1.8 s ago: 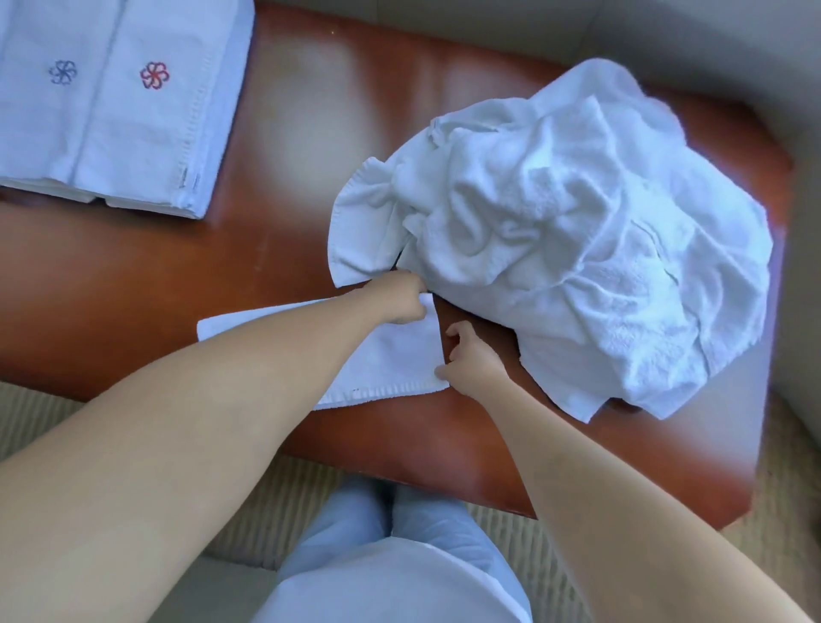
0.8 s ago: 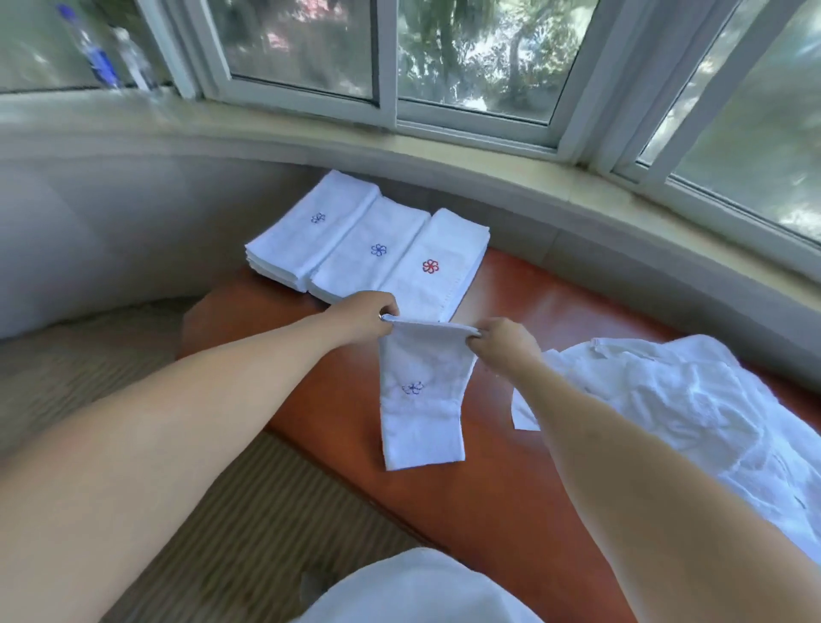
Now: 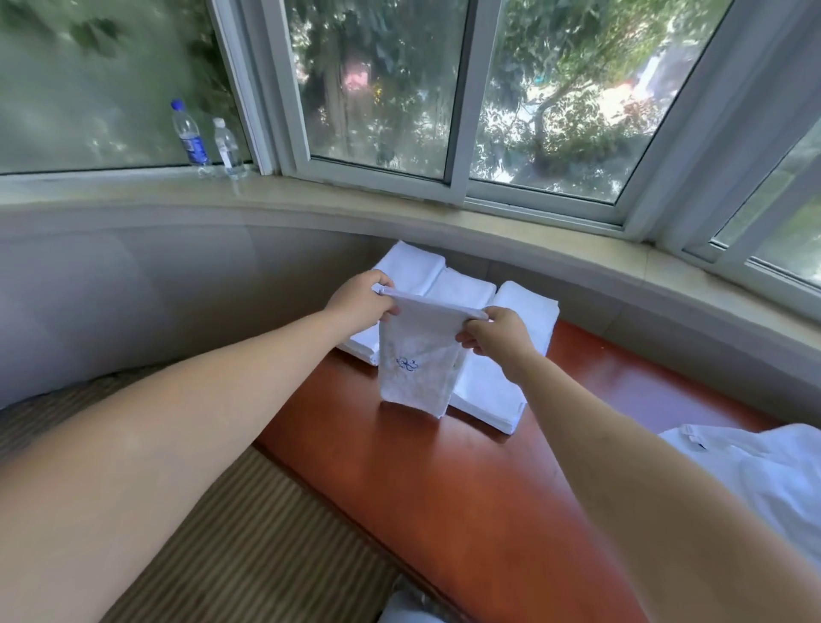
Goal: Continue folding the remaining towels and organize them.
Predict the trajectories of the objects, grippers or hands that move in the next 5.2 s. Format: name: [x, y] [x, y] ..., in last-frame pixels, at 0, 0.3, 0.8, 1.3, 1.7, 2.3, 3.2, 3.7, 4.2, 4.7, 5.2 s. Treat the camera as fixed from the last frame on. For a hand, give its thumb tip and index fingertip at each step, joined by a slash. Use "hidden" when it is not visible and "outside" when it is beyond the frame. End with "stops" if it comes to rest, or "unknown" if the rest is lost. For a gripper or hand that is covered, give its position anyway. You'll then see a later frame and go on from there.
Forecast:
white towel with blue flower: [417, 358] [418, 308] [432, 286] [439, 292] [443, 316] stops
left hand: [392, 306]/[395, 295] [400, 246]/[404, 242] [424, 223]/[428, 223] [437, 239]/[440, 236] [433, 274]/[438, 270] [401, 339]/[416, 328] [489, 484]/[511, 454] outside outside [795, 577]/[800, 559] outside
right hand: [473, 330]/[465, 329] [477, 281]/[468, 280] [482, 254]/[479, 254] [483, 260]/[480, 259] [467, 292]/[478, 285] [429, 358]/[440, 336] [530, 522]/[554, 491] outside outside outside outside

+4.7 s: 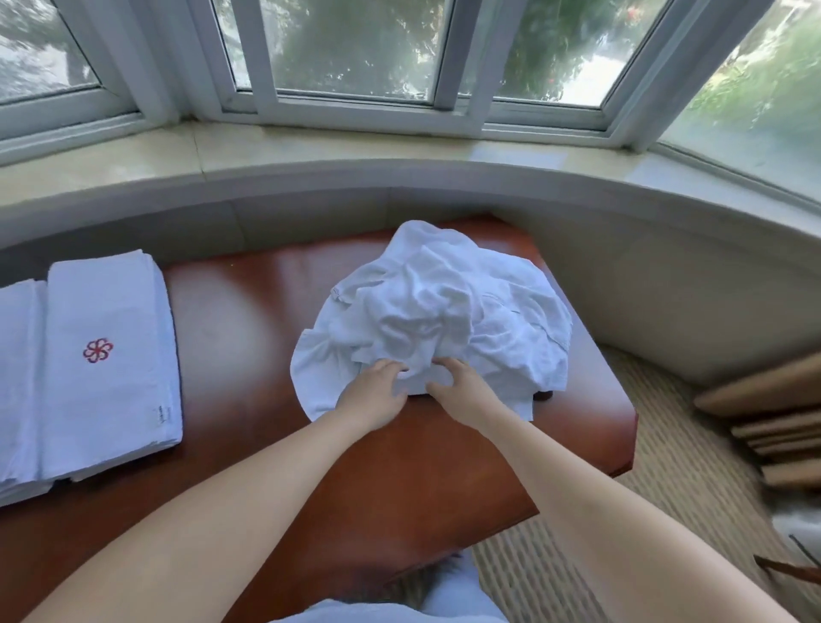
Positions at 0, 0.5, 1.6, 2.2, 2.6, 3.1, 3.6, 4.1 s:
white towel with red flower: [413, 306] [413, 306] [384, 421] [382, 452] [356, 430] [328, 414] [310, 458] [312, 447]
left hand: [404, 387]/[406, 364] [441, 325]/[434, 315] [367, 419]/[352, 432] [354, 466]/[371, 509] [314, 422]/[324, 432] [340, 359]/[347, 333] [188, 459]/[170, 436] [147, 520]/[121, 496]
right hand: [429, 381]/[435, 356] [477, 323]/[468, 303] [430, 413]/[431, 415] [388, 399]/[390, 414] [407, 375]/[405, 395] [410, 434]/[400, 384] [401, 388]/[401, 388] [400, 358]/[398, 360]

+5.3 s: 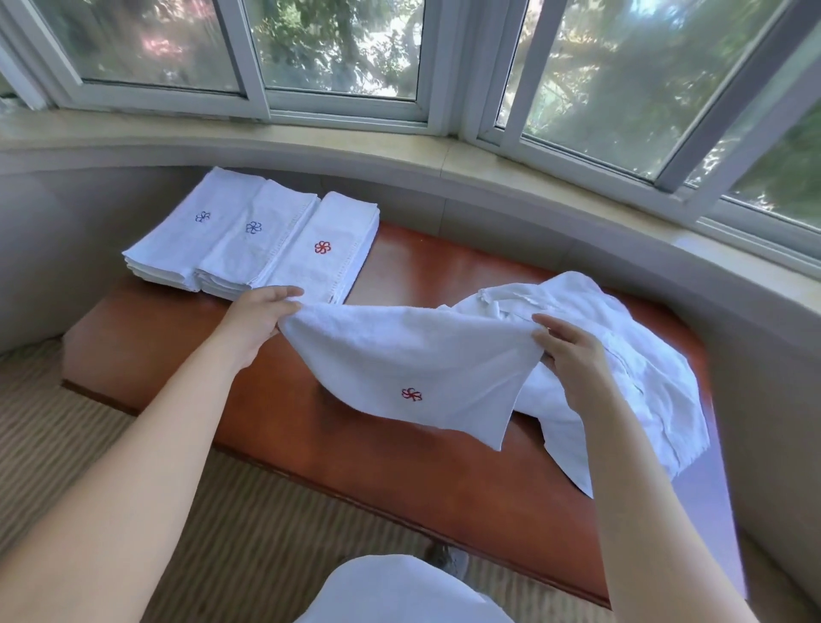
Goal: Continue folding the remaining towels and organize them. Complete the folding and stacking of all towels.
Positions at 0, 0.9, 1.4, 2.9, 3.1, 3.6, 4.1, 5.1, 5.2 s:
white towel with red flower: [417, 362] [409, 407] [404, 396] [395, 402] [394, 400] [394, 401] [394, 392] [414, 438] [407, 420]
left hand: [302, 307]/[307, 294] [282, 356]/[290, 352] [338, 346]/[330, 327] [292, 462]/[293, 464] [292, 456]/[292, 458] [307, 451]/[297, 460] [294, 414]/[294, 420] [321, 349]/[318, 345] [328, 351]/[324, 348]
right hand: [536, 333]/[533, 317] [557, 402]/[551, 398] [489, 373]/[495, 356] [471, 482]/[468, 482] [469, 475]/[469, 480] [464, 470]/[472, 484] [486, 442]/[492, 430] [505, 367]/[503, 374] [496, 375]/[491, 376]

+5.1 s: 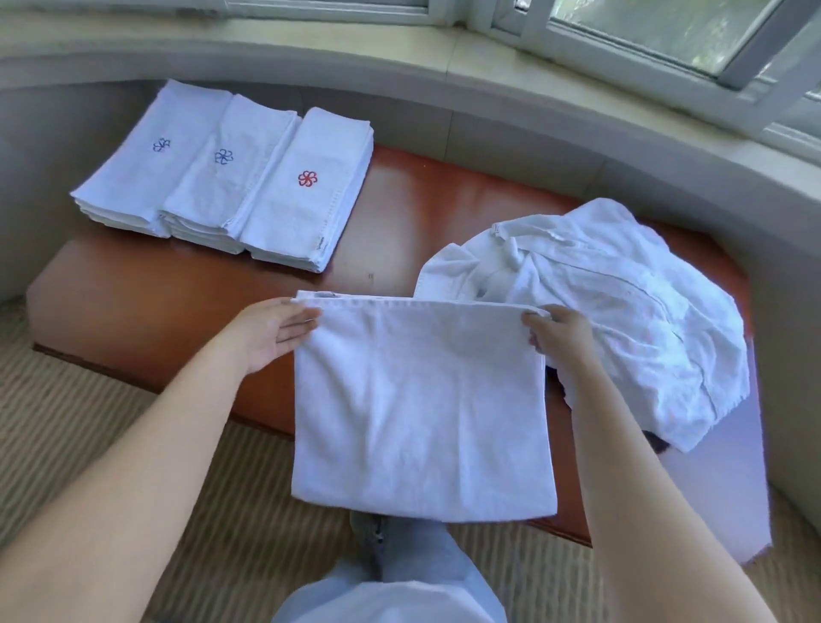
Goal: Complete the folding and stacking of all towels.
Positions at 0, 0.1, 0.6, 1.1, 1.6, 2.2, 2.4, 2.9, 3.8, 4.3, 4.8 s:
white towel with red flower: [422, 405] [414, 383] [413, 388] [410, 408] [410, 409] [410, 410] [410, 409] [411, 408] [431, 400] [389, 356] [231, 338]
left hand: [308, 306]/[305, 302] [318, 307]/[313, 303] [322, 344]/[314, 348] [313, 434]/[308, 438] [302, 438]/[298, 429] [398, 407]/[397, 377] [368, 410]/[365, 377] [399, 412]/[402, 382] [498, 367]/[505, 369] [400, 284]/[407, 284] [170, 249]/[177, 244]
right hand: [528, 320]/[526, 328] [516, 328]/[510, 330] [513, 357]/[513, 355] [509, 442]/[508, 441] [509, 450]/[512, 444] [422, 401]/[433, 373] [469, 404]/[482, 375] [479, 416]/[486, 386] [505, 423]/[514, 429] [464, 327]/[462, 322] [279, 274]/[265, 267]

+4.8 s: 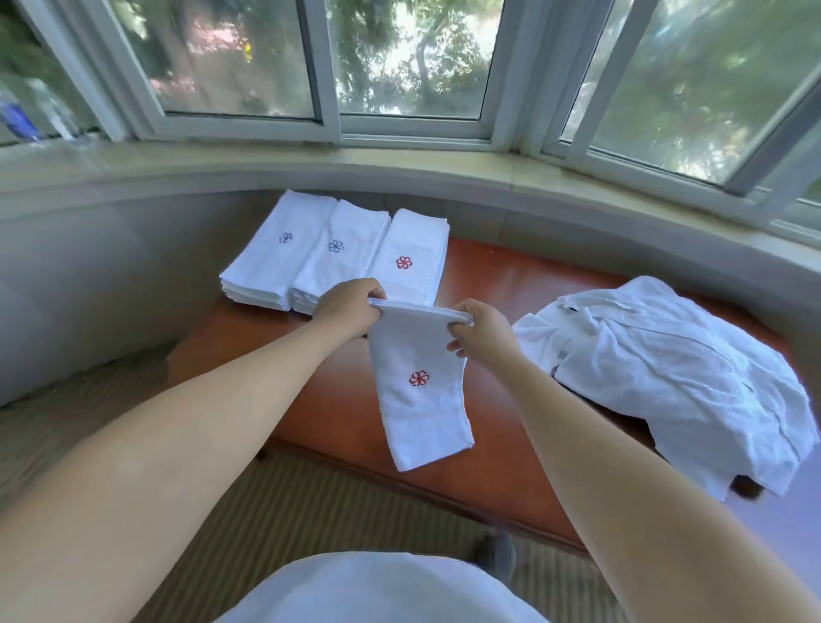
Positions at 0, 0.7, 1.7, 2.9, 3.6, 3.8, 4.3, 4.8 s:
white towel with red flower: [419, 382] [357, 335] [400, 270] [412, 301] [408, 282] [407, 277] [405, 270] [403, 265]
left hand: [373, 312]/[381, 308] [286, 262]/[298, 255] [367, 166]/[371, 161] [391, 220]/[394, 211] [377, 280]/[380, 261] [367, 292]/[377, 264] [360, 309]/[368, 300] [376, 321]/[384, 297]
right hand: [463, 329]/[451, 324] [378, 278]/[369, 275] [426, 181]/[425, 181] [425, 229]/[436, 214] [411, 283]/[416, 289] [408, 295]/[408, 290] [414, 318]/[419, 324] [395, 331]/[410, 310]

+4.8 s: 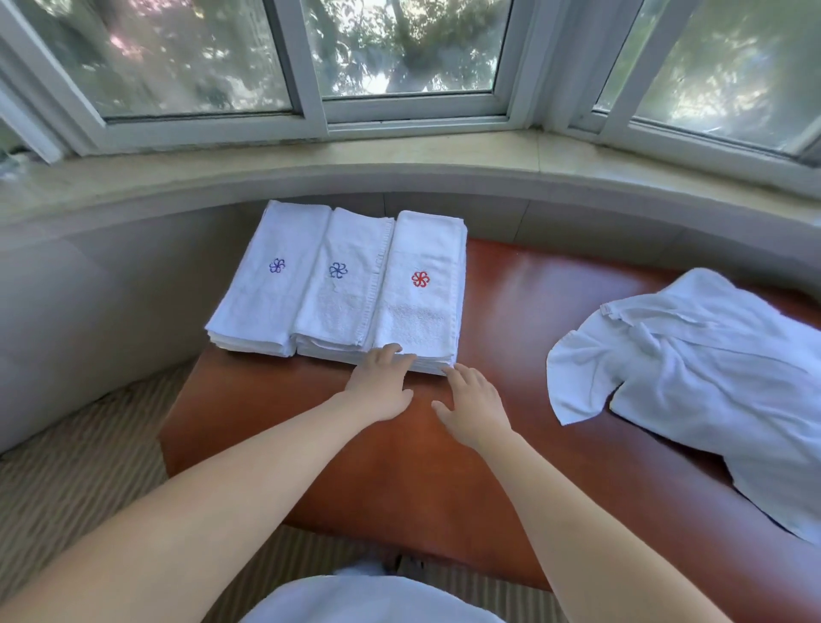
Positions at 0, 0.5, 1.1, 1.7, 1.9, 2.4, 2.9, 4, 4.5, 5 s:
white hemmed towel: [725, 366] [725, 366] [725, 366] [725, 366] [725, 366] [725, 366] [714, 384] [681, 488] [613, 522] [593, 514]
left hand: [409, 389]/[413, 351] [445, 489]/[445, 437] [654, 547]/[652, 490] outside outside outside [805, 356]/[814, 358] [700, 505]/[679, 493] [610, 534]/[615, 536] [584, 527]/[582, 535]
right hand: [434, 399]/[447, 364] [472, 491]/[488, 441] [702, 572]/[718, 523] outside outside outside outside [811, 565]/[819, 575] [760, 563]/[744, 542] [692, 542]/[727, 550]

